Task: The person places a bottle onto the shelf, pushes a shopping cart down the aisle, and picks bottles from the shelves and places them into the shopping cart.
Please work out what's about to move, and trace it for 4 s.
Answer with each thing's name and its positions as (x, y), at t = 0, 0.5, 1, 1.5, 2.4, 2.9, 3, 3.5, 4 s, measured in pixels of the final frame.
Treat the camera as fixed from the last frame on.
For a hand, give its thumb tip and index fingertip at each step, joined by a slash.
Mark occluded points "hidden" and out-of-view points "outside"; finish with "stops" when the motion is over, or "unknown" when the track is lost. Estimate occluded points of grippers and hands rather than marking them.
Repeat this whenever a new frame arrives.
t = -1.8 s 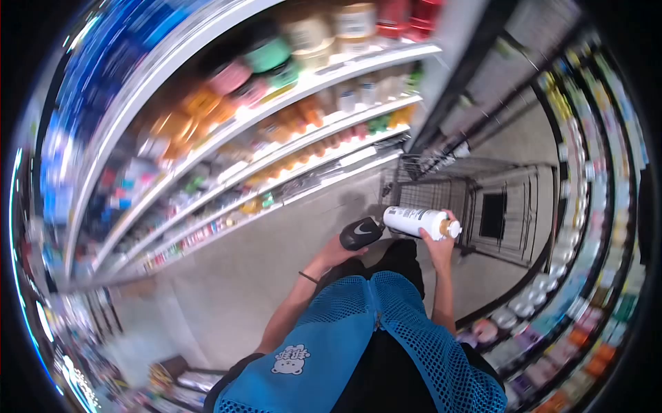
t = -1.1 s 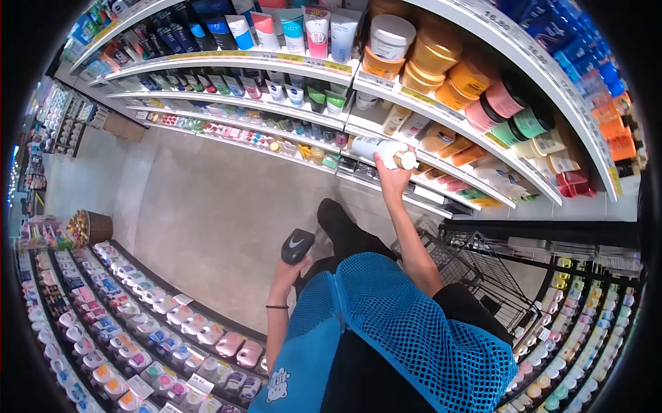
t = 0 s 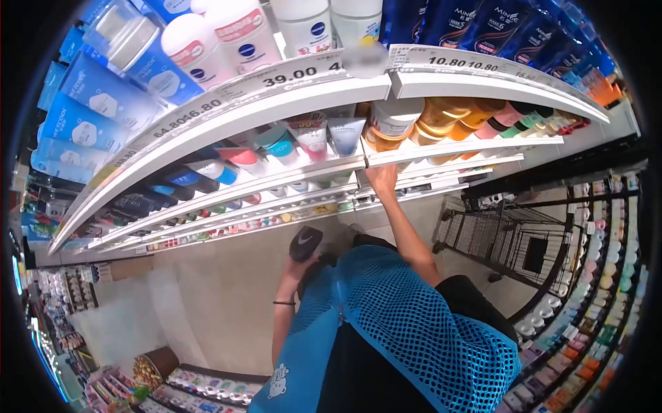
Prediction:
black handheld barcode scanner: (305, 244) (301, 253) (305, 260) (379, 251) (489, 269) (518, 240) (518, 241) (526, 253) (541, 262)
left hand: (318, 257)/(315, 251) (309, 267)/(309, 262) (309, 275)/(310, 269) (377, 267)/(377, 258) (485, 278)/(484, 272) (514, 248)/(511, 245) (514, 249)/(511, 246) (524, 262)/(522, 258) (540, 271)/(537, 267)
right hand: (368, 160)/(376, 154) (365, 162)/(381, 151) (456, 246)/(444, 235) (543, 405)/(538, 383) (583, 351)/(586, 341) (612, 305)/(613, 301) (614, 300)/(614, 297) (615, 303)/(613, 304) (613, 308)/(613, 309)

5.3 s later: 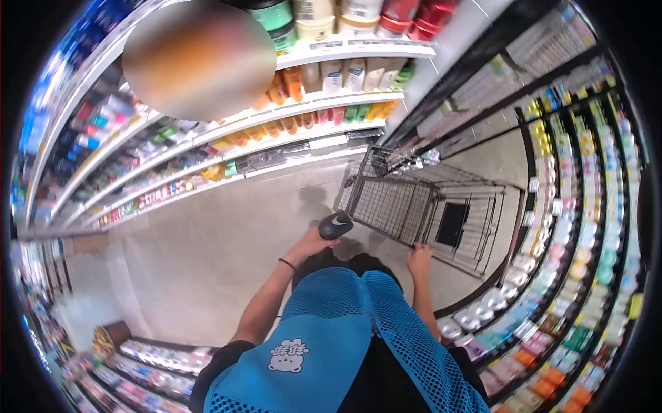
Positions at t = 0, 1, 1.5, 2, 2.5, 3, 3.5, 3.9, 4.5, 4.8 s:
black handheld barcode scanner: (335, 225) (330, 249) (313, 191) (329, 196) (351, 209) (356, 202) (327, 212) (305, 235) (306, 296) (317, 302)
metal shopping cart: (422, 212) (432, 214) (432, 214) (429, 211) (434, 213) (433, 225) (418, 240) (412, 270) (367, 301) (340, 307)
left hand: (339, 241)/(338, 233) (341, 262)/(338, 260) (320, 208)/(319, 205) (330, 213)/(331, 211) (351, 227)/(351, 222) (349, 219)/(349, 214) (314, 224)/(316, 221) (291, 245)/(294, 241) (289, 295)/(292, 293) (302, 298)/(305, 296)
right hand: (410, 251)/(415, 242) (460, 203)/(457, 201) (393, 183)/(394, 178) (379, 243)/(384, 232) (381, 243)/(384, 236) (360, 233)/(365, 229) (339, 274)/(352, 277) (316, 272)/(331, 277) (283, 313)/(291, 318) (273, 291)/(281, 301)

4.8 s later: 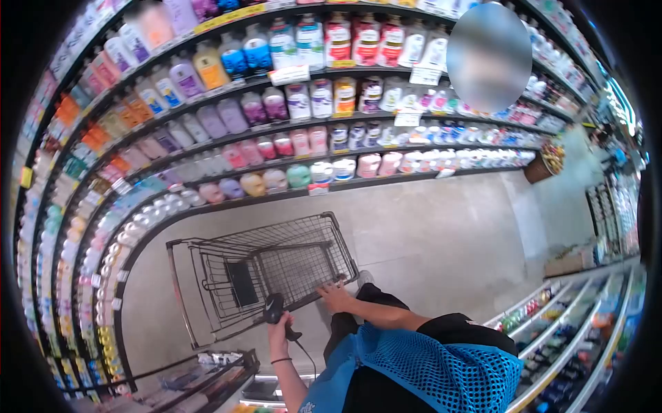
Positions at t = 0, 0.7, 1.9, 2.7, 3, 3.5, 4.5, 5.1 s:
black handheld barcode scanner: (274, 309) (350, 278) (512, 217) (555, 207) (557, 198) (561, 180) (570, 169) (560, 165)
metal shopping cart: (269, 274) (330, 258) (417, 229) (475, 213) (491, 207) (501, 204) (501, 186) (510, 184)
left hand: (287, 313)/(285, 313) (361, 291)/(357, 288) (515, 228)/(513, 227) (557, 216)/(554, 214) (560, 205)/(557, 205) (564, 186)/(562, 186) (573, 174)/(571, 174) (564, 170)/(562, 170)
right hand: (327, 301)/(322, 288) (387, 292)/(396, 277) (480, 249)/(482, 240) (528, 234)/(528, 232) (541, 224)/(539, 222) (548, 210)/(545, 210) (552, 195)/(550, 193) (558, 185)/(556, 183)

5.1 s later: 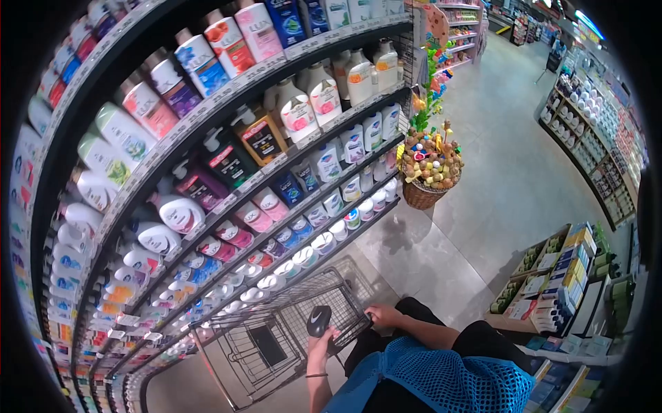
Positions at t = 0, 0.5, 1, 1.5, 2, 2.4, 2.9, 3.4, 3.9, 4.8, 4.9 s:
black handheld barcode scanner: (319, 321) (363, 273) (362, 252) (347, 201) (337, 205) (360, 194) (393, 184) (403, 178) (353, 317) (350, 379) (347, 379)
cream pump bottle with orange label: (386, 68) (386, 68) (386, 68) (386, 68) (384, 72) (386, 71) (402, 58) (395, 137) (328, 280) (290, 353) (287, 348)
left hand: (332, 329)/(329, 326) (379, 275)/(372, 274) (378, 252)/(371, 253) (361, 205)/(357, 204) (352, 208)/(346, 207) (373, 198)/(370, 199) (408, 184)/(398, 184) (418, 178)/(399, 175) (367, 311)/(352, 313) (350, 375)/(350, 377) (347, 375)/(346, 377)
right hand: (372, 317)/(366, 314) (423, 265)/(423, 266) (430, 221)/(429, 222) (404, 67)/(405, 61) (383, 53)/(391, 49) (383, 55)/(386, 57) (412, 41)/(410, 40) (400, 112)/(396, 110) (322, 268)/(311, 266) (283, 355)/(281, 350) (280, 348)/(278, 344)

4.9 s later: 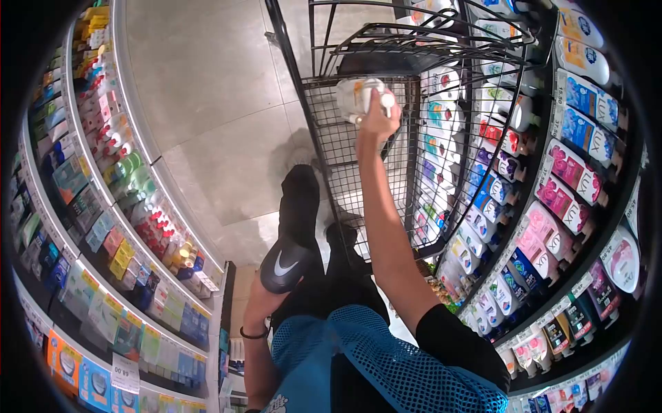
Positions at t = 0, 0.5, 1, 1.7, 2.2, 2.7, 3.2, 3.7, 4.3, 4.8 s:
black handheld barcode scanner: (286, 265) (286, 267) (345, 314) (425, 367) (460, 364) (453, 368) (446, 367) (449, 366) (447, 386) (357, 344)
cream pump bottle with orange label: (364, 100) (420, 95) (427, 98) stops
cream pump bottle with orange label: (507, 361) (507, 361) (507, 361) (507, 361) (507, 361) (507, 361) (506, 363) (499, 383) (481, 378) (455, 283)
left hand: (300, 282)/(285, 256) (302, 284)/(291, 262) (359, 331)/(351, 311) (421, 371)/(424, 362) (448, 369)/(454, 363) (443, 372)/(447, 366) (437, 371)/(439, 368) (437, 372)/(443, 365) (440, 393)/(449, 382) (369, 357)/(361, 338)
right hand: (374, 91)/(384, 90) (424, 92)/(438, 93) (442, 326)/(438, 315) outside outside (499, 379)/(503, 379) (502, 377)/(509, 371) (494, 389)/(499, 391) (477, 386)/(490, 378) (449, 289)/(467, 271)

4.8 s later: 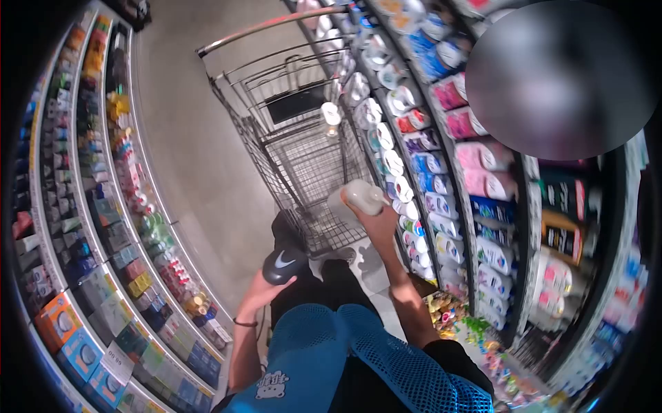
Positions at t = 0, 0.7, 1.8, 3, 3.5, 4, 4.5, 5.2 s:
black handheld barcode scanner: (283, 264) (223, 239) (416, 318) (395, 335) (443, 353) (364, 323) (223, 230) (216, 208)
cream pump bottle with orange label: (358, 200) (313, 123) stops
white pump bottle with pink label: (552, 299) (552, 299) (552, 299) (546, 320) (494, 347) (410, 273) (299, 160) (293, 135)
left hand: (297, 279)/(289, 263) (234, 244)/(228, 238) (413, 332)/(413, 320) (394, 348)/(396, 335) (437, 371)/(443, 347) (370, 341)/(370, 316) (234, 240)/(233, 232) (229, 216)/(230, 210)
right hand: (355, 207)/(370, 193) (303, 129)/(319, 121) (530, 337)/(535, 333) (553, 348)/(554, 342) (517, 373)/(517, 360) (448, 277)/(446, 271) (299, 145)/(303, 144) (283, 139)/(296, 130)

